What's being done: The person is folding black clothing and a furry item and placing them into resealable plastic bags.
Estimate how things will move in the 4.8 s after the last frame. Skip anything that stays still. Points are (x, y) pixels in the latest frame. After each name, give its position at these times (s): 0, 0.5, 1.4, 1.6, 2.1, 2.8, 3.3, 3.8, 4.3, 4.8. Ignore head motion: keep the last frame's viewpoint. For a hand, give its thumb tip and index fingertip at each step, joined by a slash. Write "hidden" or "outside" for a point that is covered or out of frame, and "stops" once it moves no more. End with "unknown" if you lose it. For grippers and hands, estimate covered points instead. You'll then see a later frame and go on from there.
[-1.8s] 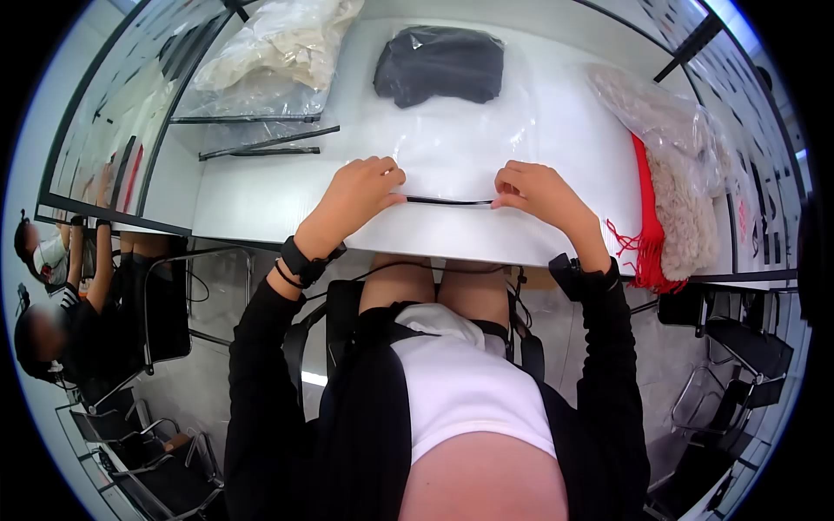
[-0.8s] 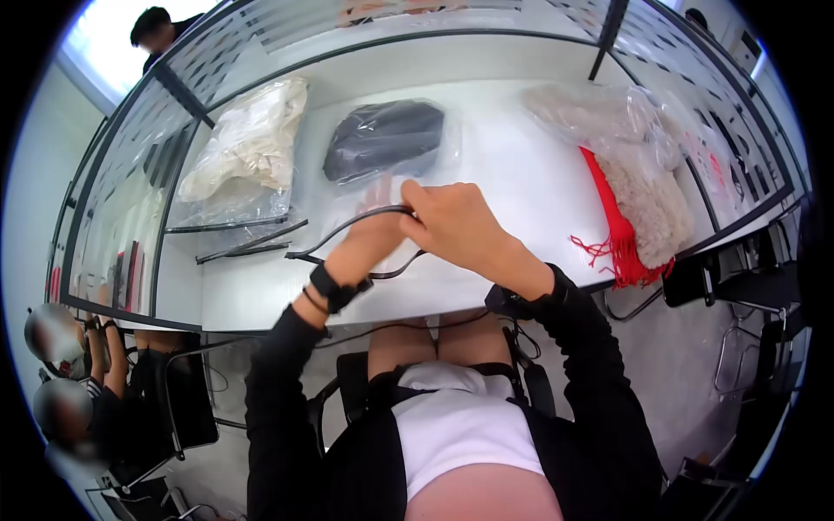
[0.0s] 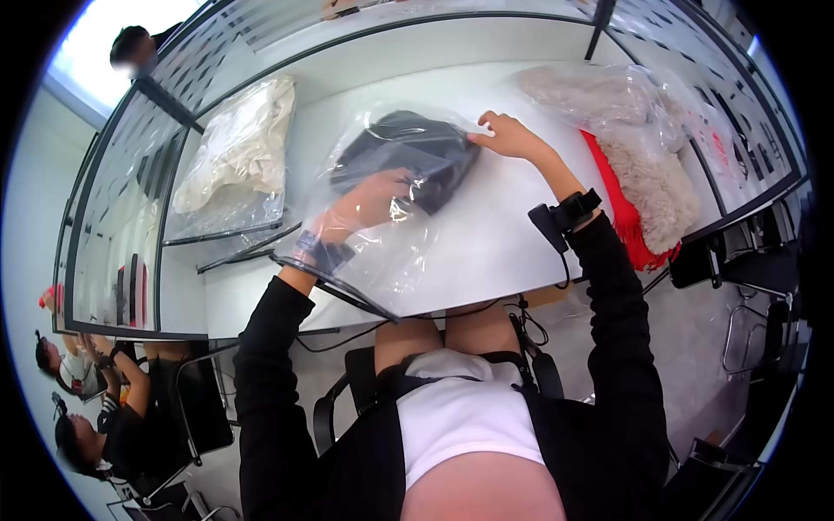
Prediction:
black long-sleeved shirt: (410, 159) (407, 180) (390, 231) (389, 232) (420, 197) (390, 110) (416, 223) (414, 216) (419, 208) (432, 206)
clear resealable bag with black zipper: (384, 208) (393, 227) (542, 104) (561, 76) stops
left hand: (405, 217)/(413, 200) (406, 223)/(428, 200) (332, 293)/(342, 257) (332, 275)/(326, 241) (355, 195)/(357, 194) (231, 165)/(215, 112) (358, 335)/(370, 323) (361, 306)/(362, 290) (362, 145)/(364, 124) (362, 100)/(356, 95)
right hand: (469, 137)/(480, 120) (487, 134)/(494, 130) (579, 77)/(591, 52) (480, 197)/(487, 165) (464, 100)/(456, 97) (632, 109)/(617, 84) (531, 314)/(528, 286) (509, 224)/(515, 213) (455, 99)/(462, 91) (444, 101)/(439, 90)

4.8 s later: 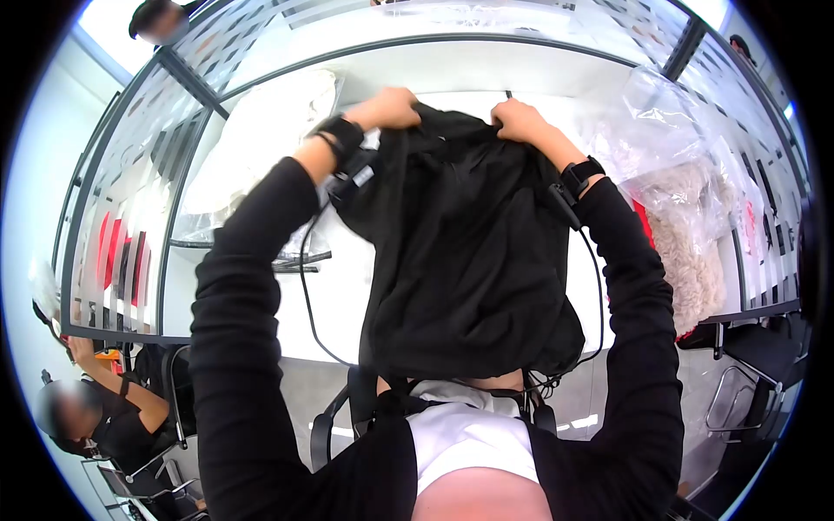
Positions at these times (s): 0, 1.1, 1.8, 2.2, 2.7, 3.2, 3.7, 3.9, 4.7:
black long-sleeved shirt: (469, 247) (442, 226) (443, 239) (441, 237) (431, 282) (434, 279) (429, 276) (431, 273) (430, 283)
left hand: (414, 118)/(407, 110) (192, 128)/(187, 98) (355, 295)/(369, 277) (343, 274)/(351, 264) (291, 342)/(289, 332) (319, 354)/(331, 336) (325, 363)/(338, 340) (329, 353)/(335, 335) (323, 350)/(326, 340)
right hand: (500, 134)/(497, 120) (687, 103)/(684, 91) (547, 238)/(553, 219) (542, 225)/(542, 212) (629, 309)/(624, 294) (589, 328)/(593, 311) (585, 323)/(592, 312) (573, 327)/(586, 308) (580, 316)/(589, 296)

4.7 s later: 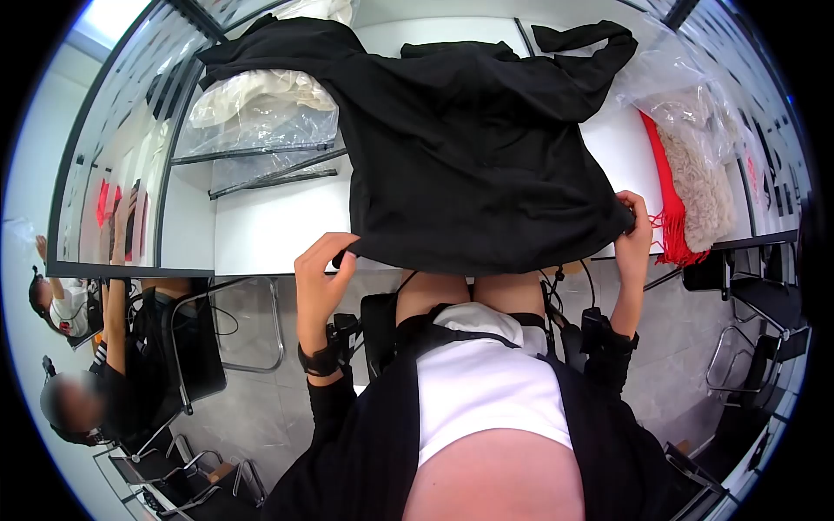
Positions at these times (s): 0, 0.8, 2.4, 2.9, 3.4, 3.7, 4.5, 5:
black long-sleeved shirt: (469, 163) (473, 164) hidden hidden (498, 125) (497, 139) stops
left hand: (348, 251)/(351, 239) (279, 248)/(270, 250) unknown
right hand: (610, 217)/(618, 195) (650, 215)/(655, 207) unknown

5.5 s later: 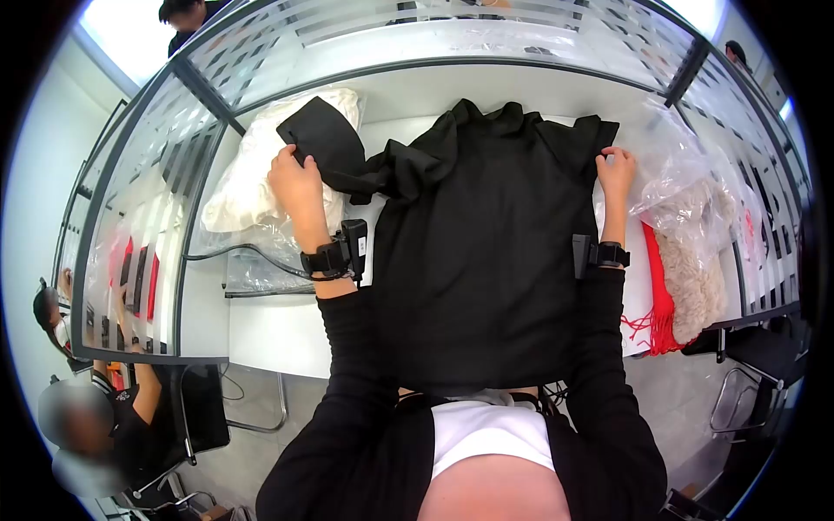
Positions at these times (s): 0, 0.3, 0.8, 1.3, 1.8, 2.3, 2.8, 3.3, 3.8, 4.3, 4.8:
black long-sleeved shirt: (485, 241) (480, 242) (488, 241) (485, 247) (486, 248) (483, 257) (486, 280) (489, 293) (489, 324) (479, 300) (504, 301)
left hand: (309, 159)/(291, 148) (309, 159)/(289, 142) (309, 157)/(298, 146) (248, 155)/(239, 144) (196, 189)/(180, 162) (182, 201)/(153, 186) (184, 207)/(154, 188) (174, 213)/(141, 194) (116, 143)/(109, 121) (151, 159)/(145, 124) (526, 295)/(546, 277)
right hand: (600, 157)/(606, 152) (592, 163)/(596, 154) (589, 163)/(592, 147) (596, 163)/(593, 153) (597, 162)/(589, 138) (648, 139)/(640, 116) (707, 134)/(700, 111) (742, 135)/(738, 117) (650, 99)/(656, 63) (483, 248)/(468, 223) (671, 220)/(677, 209)

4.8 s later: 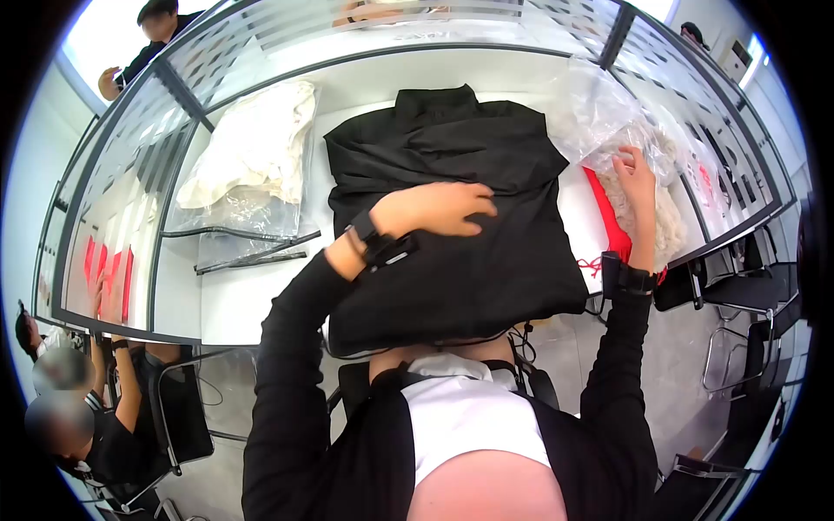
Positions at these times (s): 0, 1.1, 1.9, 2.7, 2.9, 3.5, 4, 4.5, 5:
black long-sleeved shirt: (450, 228) (419, 252) stops
clear resealable bag with black zipper: (593, 111) (324, 130) (377, 179) (438, 174) (434, 177) (410, 185) (454, 180) (443, 182) (439, 178)
bagged cream garment: (250, 154) (250, 154) (250, 154) (162, 70) hidden (131, 258) stops
bagged white and denim garment: hidden hidden hidden (256, 180) (256, 180) (252, 174) (173, 93) hidden hidden
left hand: (473, 229)/(490, 213) (320, 240)/(311, 215) (370, 257)/(387, 257) (129, 86)/(120, 95) (97, 80)/(100, 83) (290, 185)/(270, 148) (141, 85)/(127, 108) (296, 182)/(273, 156) (110, 94)/(120, 88)
right hand: (608, 156)/(613, 147) (471, 196)/(461, 179) (476, 158)/(470, 141) (533, 163)/(531, 151) (530, 168)/(526, 154) (513, 173)/(509, 162) (565, 166)/(560, 161) (552, 175)/(545, 168) (547, 173)/(541, 168)

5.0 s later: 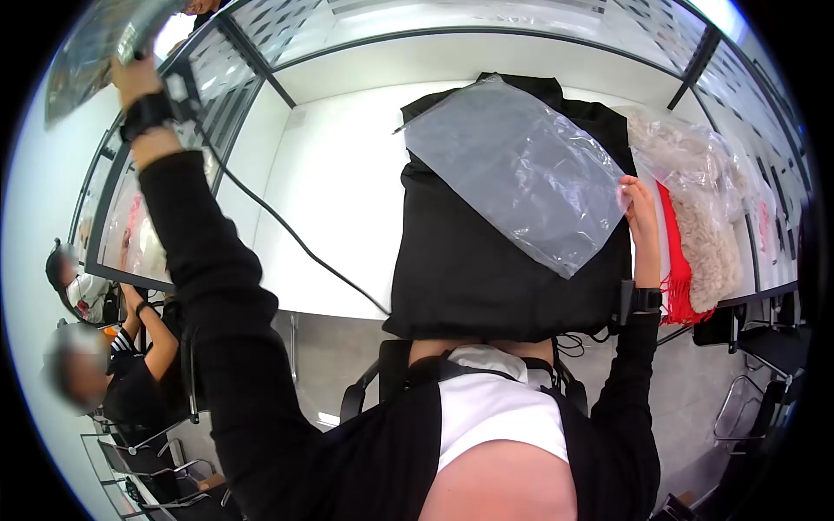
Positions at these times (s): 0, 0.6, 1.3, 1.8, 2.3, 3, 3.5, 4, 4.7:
black long-sleeved shirt: (498, 241) (498, 241) (498, 241) (498, 241) (532, 216) (532, 208) (530, 211) (533, 220) (532, 207)
clear resealable bag with black zipper: (517, 169) (519, 178) (352, 179) stops
left hand: (166, 48)/(177, 42) (424, 152)/(391, 144) (299, 155)/(293, 144) (349, 210)/(335, 163) (413, 149)/(420, 129) (408, 109)/(399, 111) (429, 170)/(430, 154) (404, 164)/(414, 161) (440, 125)/(432, 113)
right hand: (625, 185)/(620, 179) (604, 199)/(600, 181) (582, 262)/(561, 243) (576, 195)/(577, 181) (616, 171)/(632, 157) (629, 137)/(630, 131) (622, 150)/(627, 137) (625, 150)/(622, 145) (608, 152)/(617, 145)

